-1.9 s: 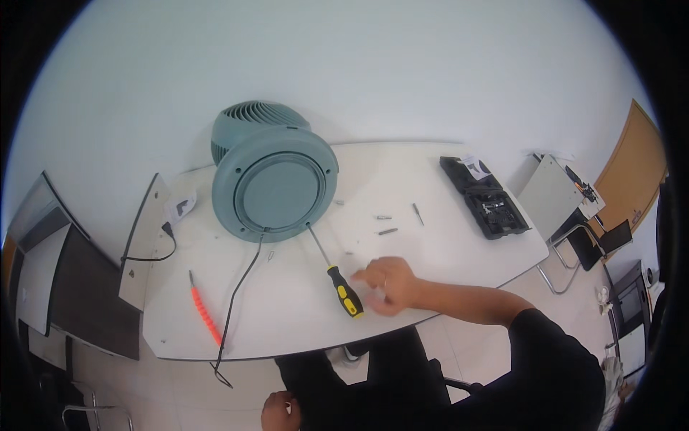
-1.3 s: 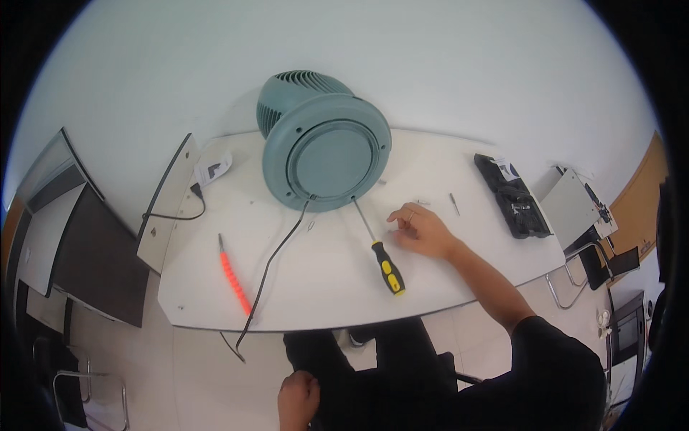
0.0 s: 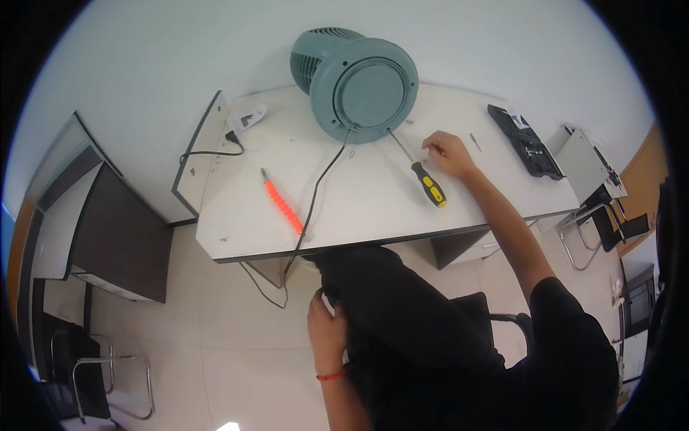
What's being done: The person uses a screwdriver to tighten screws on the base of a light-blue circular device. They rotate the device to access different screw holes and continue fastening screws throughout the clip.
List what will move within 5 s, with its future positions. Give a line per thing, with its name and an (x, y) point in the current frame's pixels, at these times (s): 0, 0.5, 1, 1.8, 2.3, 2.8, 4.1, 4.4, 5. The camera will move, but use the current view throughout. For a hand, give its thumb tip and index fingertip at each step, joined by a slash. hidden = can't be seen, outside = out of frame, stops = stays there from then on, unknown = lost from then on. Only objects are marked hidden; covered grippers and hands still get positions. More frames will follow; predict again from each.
black and yellow screwdriver: (422, 175) (422, 175) (422, 175) (416, 179) (422, 167) (423, 167) (433, 167) (433, 157) (426, 168)
left hand: (337, 303)/(320, 290) (317, 311)/(276, 294) (328, 319)/(321, 300) (366, 337)/(360, 322) (332, 344)/(326, 334) (326, 351)/(323, 341) (412, 185)/(417, 171) (418, 176)/(413, 168) (411, 182)/(410, 176)
right hand: (431, 149)/(425, 148) (429, 155)/(421, 157) (435, 225)/(429, 210) (414, 225)/(420, 212) (417, 205)/(416, 202) (429, 210)/(429, 206) (431, 191)/(434, 192) (442, 196)/(439, 194) (434, 209)/(433, 206)

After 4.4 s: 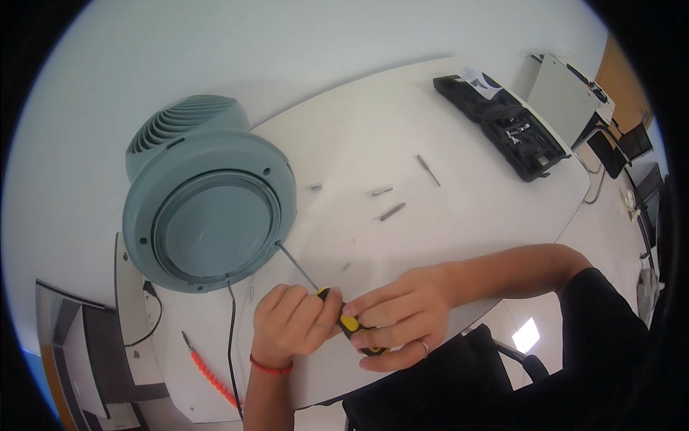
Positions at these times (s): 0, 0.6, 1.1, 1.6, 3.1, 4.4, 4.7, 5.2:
left hand: (340, 303)/(330, 292) (340, 295)/(332, 297) (335, 285)/(323, 302) stops
right hand: (373, 349)/(366, 353) (367, 363)/(361, 367) (364, 365)/(354, 375) (360, 364)/(350, 373) (364, 365)/(358, 370) (359, 360)/(355, 366) (363, 364)/(356, 372) (360, 351)/(354, 360)

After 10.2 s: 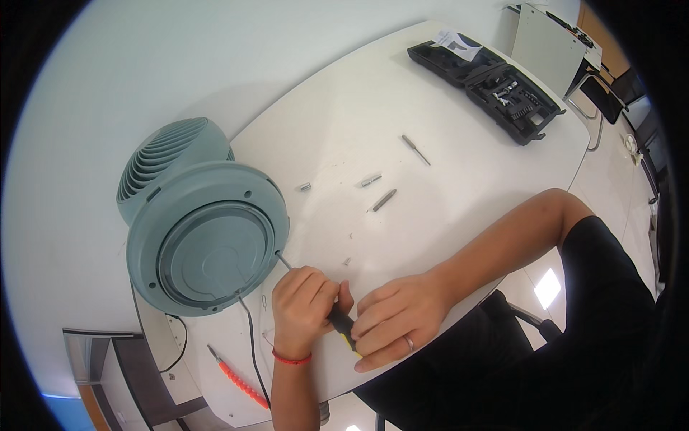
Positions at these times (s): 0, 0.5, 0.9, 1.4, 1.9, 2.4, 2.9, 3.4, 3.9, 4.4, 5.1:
right hand: (368, 355)/(357, 364) (368, 350)/(366, 361) (375, 347)/(362, 364) (374, 352)/(364, 357) (366, 357)/(359, 371) (366, 356)/(364, 363) (369, 360)/(362, 369) (374, 361)/(370, 368) (372, 356)/(364, 366) (370, 361)/(364, 364) (382, 368)/(372, 375)

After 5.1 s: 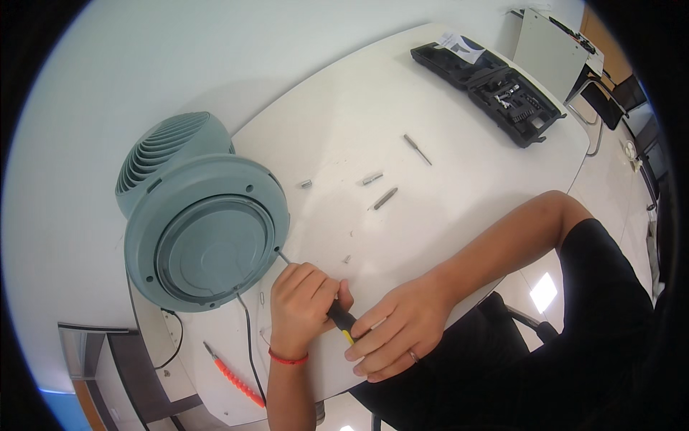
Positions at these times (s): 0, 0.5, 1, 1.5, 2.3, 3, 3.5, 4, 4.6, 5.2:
black and yellow screwdriver: (336, 311) (341, 314) (348, 321) (344, 318) (341, 314) (341, 314) (343, 314) (342, 313) (346, 307) (350, 313)
right hand: (381, 367)/(371, 374) (385, 366)/(381, 367) (390, 370)/(386, 370) (390, 368)/(386, 368) (386, 364)/(382, 365) (386, 364)/(381, 367) (383, 362)/(375, 371) (383, 355)/(375, 365) (384, 343)/(379, 351) (382, 359)/(378, 362)

